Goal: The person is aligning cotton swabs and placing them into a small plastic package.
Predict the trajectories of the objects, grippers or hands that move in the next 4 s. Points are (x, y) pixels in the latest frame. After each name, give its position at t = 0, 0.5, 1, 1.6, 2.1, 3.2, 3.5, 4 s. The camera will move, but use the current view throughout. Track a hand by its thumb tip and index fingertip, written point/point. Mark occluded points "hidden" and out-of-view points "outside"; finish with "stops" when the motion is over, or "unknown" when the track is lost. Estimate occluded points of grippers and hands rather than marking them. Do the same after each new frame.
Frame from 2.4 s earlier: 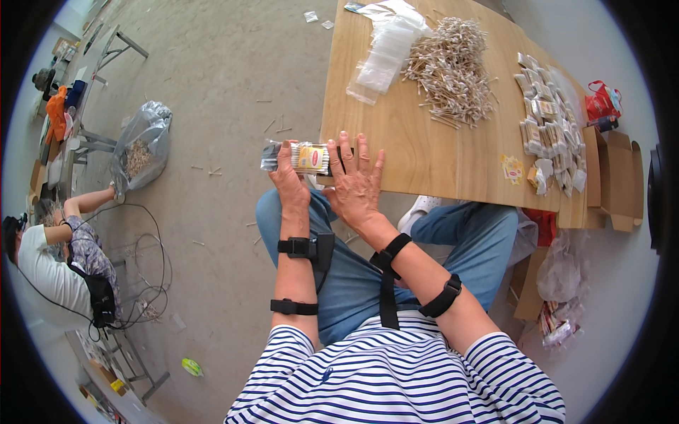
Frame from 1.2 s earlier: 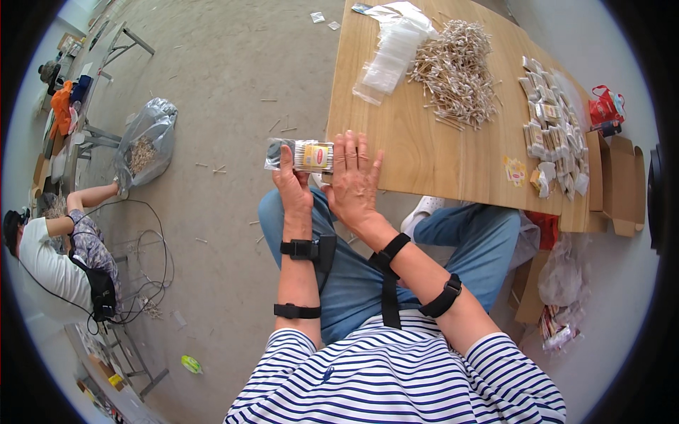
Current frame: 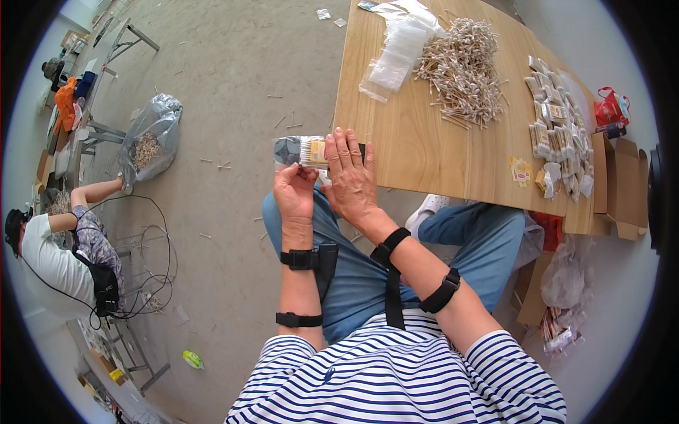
left hand: (289, 163)/(295, 165) (293, 165)/(297, 166) (287, 139)/(294, 143) (294, 140)/(296, 142) (257, 151)/(252, 154) (430, 183)/(419, 144) stops

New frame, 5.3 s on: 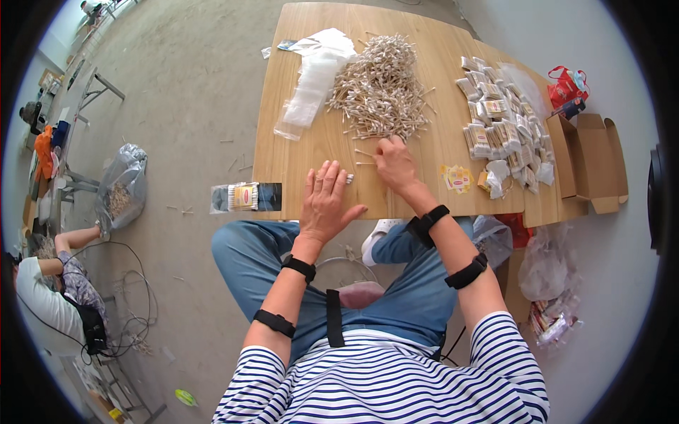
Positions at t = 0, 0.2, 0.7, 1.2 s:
small bunch of cotton swabs: (366, 158) (362, 158) (342, 175) hidden
right hand: (379, 157)/(379, 152) (375, 161)/(376, 158) (375, 143)/(376, 141) (363, 147)/(369, 145)

